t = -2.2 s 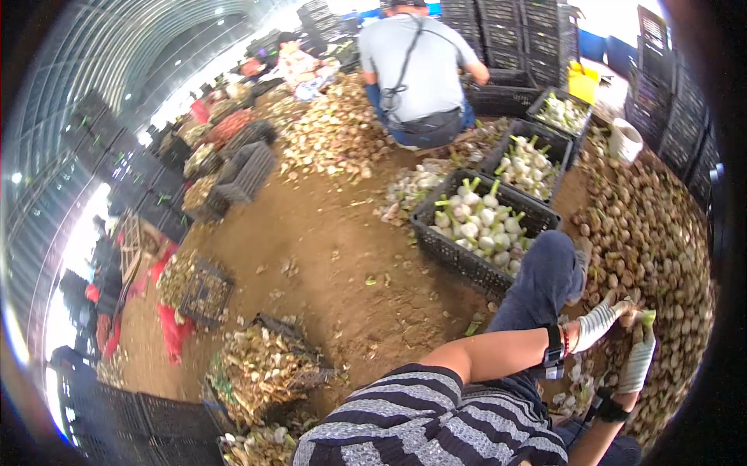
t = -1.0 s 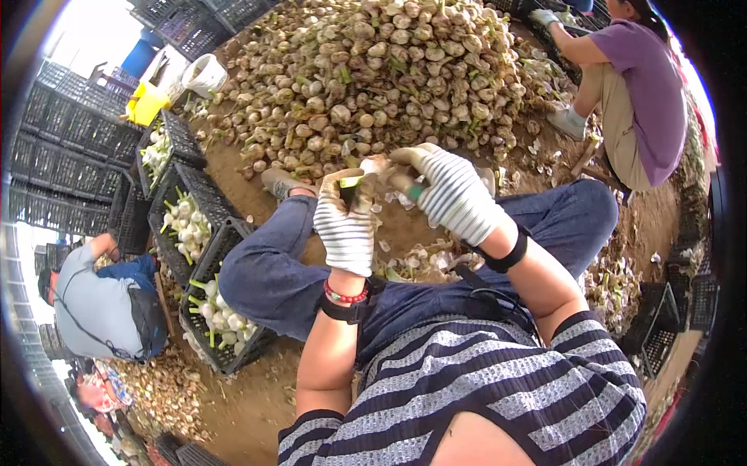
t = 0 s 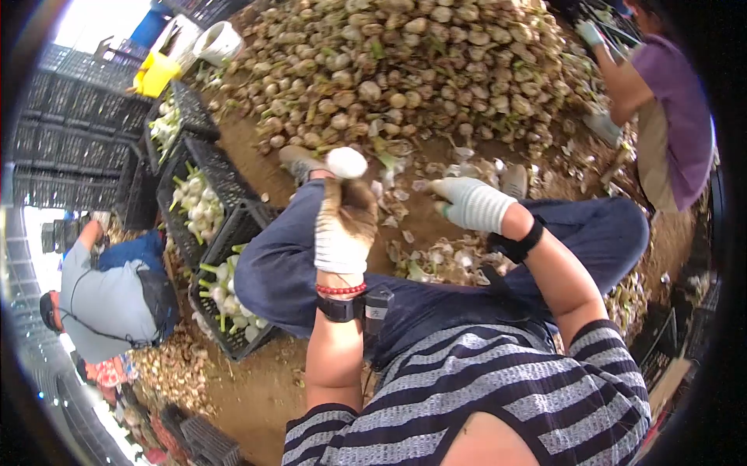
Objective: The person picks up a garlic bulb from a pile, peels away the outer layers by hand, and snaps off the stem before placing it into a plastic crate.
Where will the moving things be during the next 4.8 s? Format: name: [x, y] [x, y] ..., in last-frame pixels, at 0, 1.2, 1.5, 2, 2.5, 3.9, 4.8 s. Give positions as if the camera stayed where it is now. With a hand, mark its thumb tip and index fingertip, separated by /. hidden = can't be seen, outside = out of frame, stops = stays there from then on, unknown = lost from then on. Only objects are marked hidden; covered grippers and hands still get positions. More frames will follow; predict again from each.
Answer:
garlic bulb with stem: hidden [387, 113] [389, 135] [401, 146] [401, 145] [399, 174] [392, 143]
left hand: [319, 181]/[329, 171] [370, 142]/[363, 135] [397, 154]/[371, 127] [409, 168]/[384, 133] [408, 171]/[381, 133] [365, 166]/[359, 140] [383, 167]/[379, 156]
right hand: [441, 204]/[429, 188] [389, 110]/[398, 100] [411, 127]/[401, 120] [414, 132]/[415, 125] [420, 129]/[410, 124] [459, 191]/[448, 182] [425, 141]/[432, 134]

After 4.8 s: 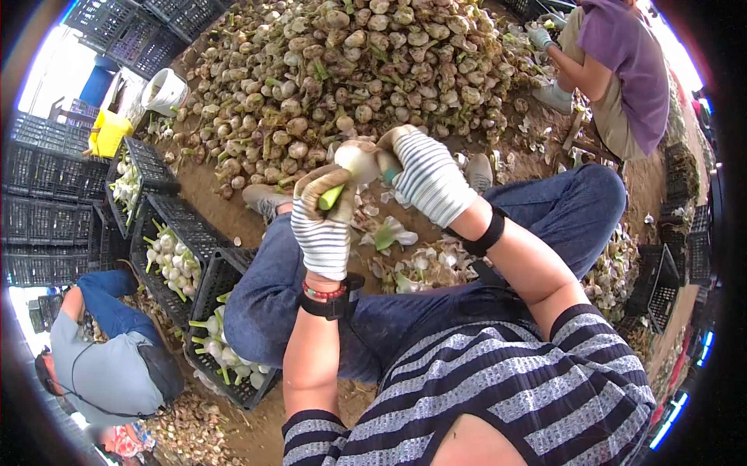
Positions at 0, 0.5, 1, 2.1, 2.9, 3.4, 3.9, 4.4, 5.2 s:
garlic bulb with stem: [355, 163] [354, 181] hidden hidden hidden hidden hidden hidden hidden
garlic bulb with stem: hidden hidden hidden [326, 161] [357, 169] [361, 166] [367, 168] [370, 169] [336, 186]
left hand: [351, 189]/[345, 179] [328, 206]/[328, 198] [169, 339]/[149, 326] [336, 163]/[320, 153] [375, 182]/[350, 155] [378, 179]/[355, 154] [351, 170]/[375, 164] [390, 179]/[391, 153] [358, 173]/[344, 159]
right hand: [387, 153]/[393, 145] [400, 183]/[370, 145] [381, 212]/[377, 199] [342, 166]/[334, 141] [371, 152]/[357, 150] [371, 148]/[364, 148] [383, 152]/[372, 147] [376, 172]/[370, 160] [401, 193]/[385, 186]

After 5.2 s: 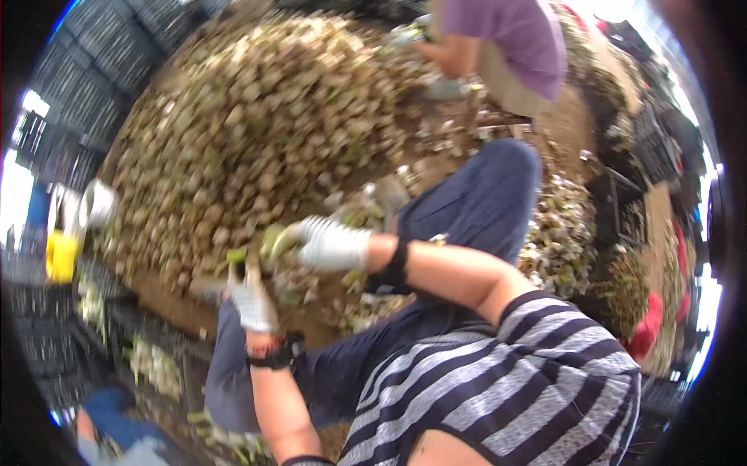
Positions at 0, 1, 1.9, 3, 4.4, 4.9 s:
garlic bulb with stem: [243, 268] [259, 246] [239, 258] [244, 266] [254, 267] [261, 284]
left hand: [254, 252]/[243, 242] [236, 258]/[238, 247] [207, 266]/[220, 252] [228, 247]/[228, 244] [268, 257]/[228, 236] [226, 253]/[245, 235]
right hand: [292, 258]/[277, 257] [310, 233]/[311, 226] [325, 258]/[307, 257] [303, 235]/[309, 232] [241, 228]/[244, 220] [264, 224]/[258, 223]

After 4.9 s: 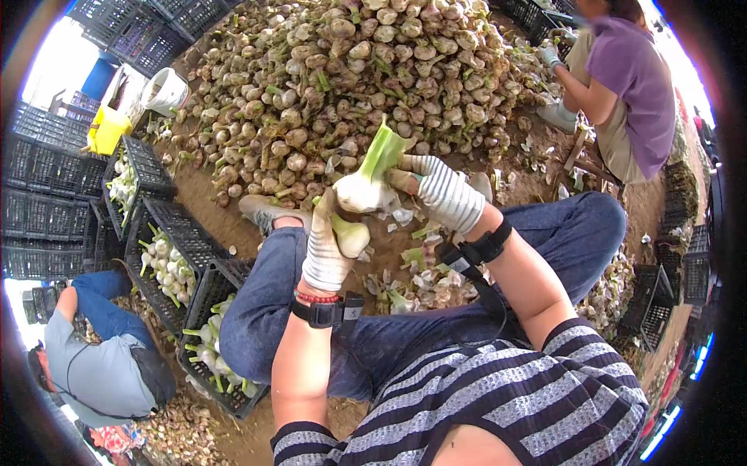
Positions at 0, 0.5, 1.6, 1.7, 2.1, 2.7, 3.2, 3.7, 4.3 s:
garlic bulb with stem: [351, 238] [334, 224] [328, 244] [326, 243] [199, 389] hidden hidden hidden hidden
large garlic bulb with stem: [361, 190] [358, 191] [364, 204] [361, 205] [204, 348] hidden hidden hidden hidden
small garlic bulb with stem: hidden hidden hidden hidden hidden hidden hidden [375, 162] [370, 183]
left hand: [329, 191]/[351, 177] [331, 190]/[331, 188] [327, 220]/[323, 206] [317, 217]/[323, 207] [197, 368]/[184, 357] [143, 246]/[131, 231] [335, 189]/[334, 183] [387, 174]/[365, 149] [391, 201]/[358, 169]
right hand: [388, 177]/[374, 172] [413, 178]/[404, 173] [428, 196]/[422, 175] [414, 213]/[398, 179] [379, 229]/[367, 216] [422, 254]/[420, 248] [406, 112]/[416, 105] [402, 134]/[389, 135] [388, 174]/[376, 168]

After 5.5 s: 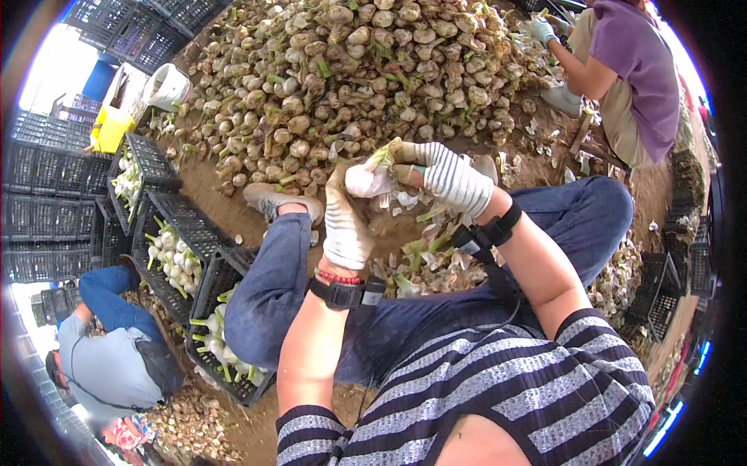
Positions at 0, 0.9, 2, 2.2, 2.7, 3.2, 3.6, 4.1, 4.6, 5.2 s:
small garlic bulb with stem: [365, 179] [361, 181] [353, 183] [358, 179] [365, 181] [367, 181] [378, 174] [371, 171] [329, 199] [347, 202]
left hand: [338, 163]/[378, 161] [359, 175]/[346, 162] [363, 180]/[347, 160] [367, 180]/[348, 153] [369, 179]/[357, 159] [375, 183]/[358, 157] [340, 176]/[345, 166] [339, 176]/[335, 162] [304, 180]/[313, 169] [348, 190]/[339, 176]
right hand: [393, 175]/[378, 163] [401, 181]/[399, 173] [369, 167]/[365, 162] [365, 178]/[362, 163] [374, 164]/[371, 161] [372, 165]/[368, 164] [441, 133]/[435, 131] [407, 182]/[396, 169] [399, 158]/[401, 147] [429, 138]/[432, 137]

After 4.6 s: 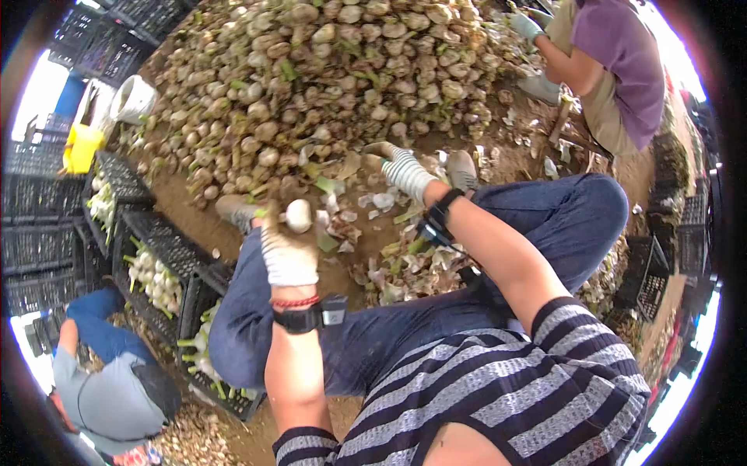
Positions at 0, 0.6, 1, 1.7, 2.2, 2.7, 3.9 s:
small garlic bulb with stem: [299, 216] [319, 217] [353, 210] [457, 204] hidden hidden [461, 194]
garlic bulb with stem: hidden hidden hidden [490, 195] [509, 197] [534, 179] [483, 171]
left hand: [271, 198]/[280, 184] [319, 203]/[308, 188] [371, 202]/[364, 176] [481, 218]/[472, 193] [519, 217]/[513, 184] [521, 197]/[526, 148] [488, 201]/[479, 161]
right hand: [371, 164]/[373, 151] [402, 136]/[406, 135] [398, 160]/[397, 149] [508, 198]/[502, 158] [557, 204]/[535, 151] [587, 188]/[532, 167] [489, 158]/[480, 163]

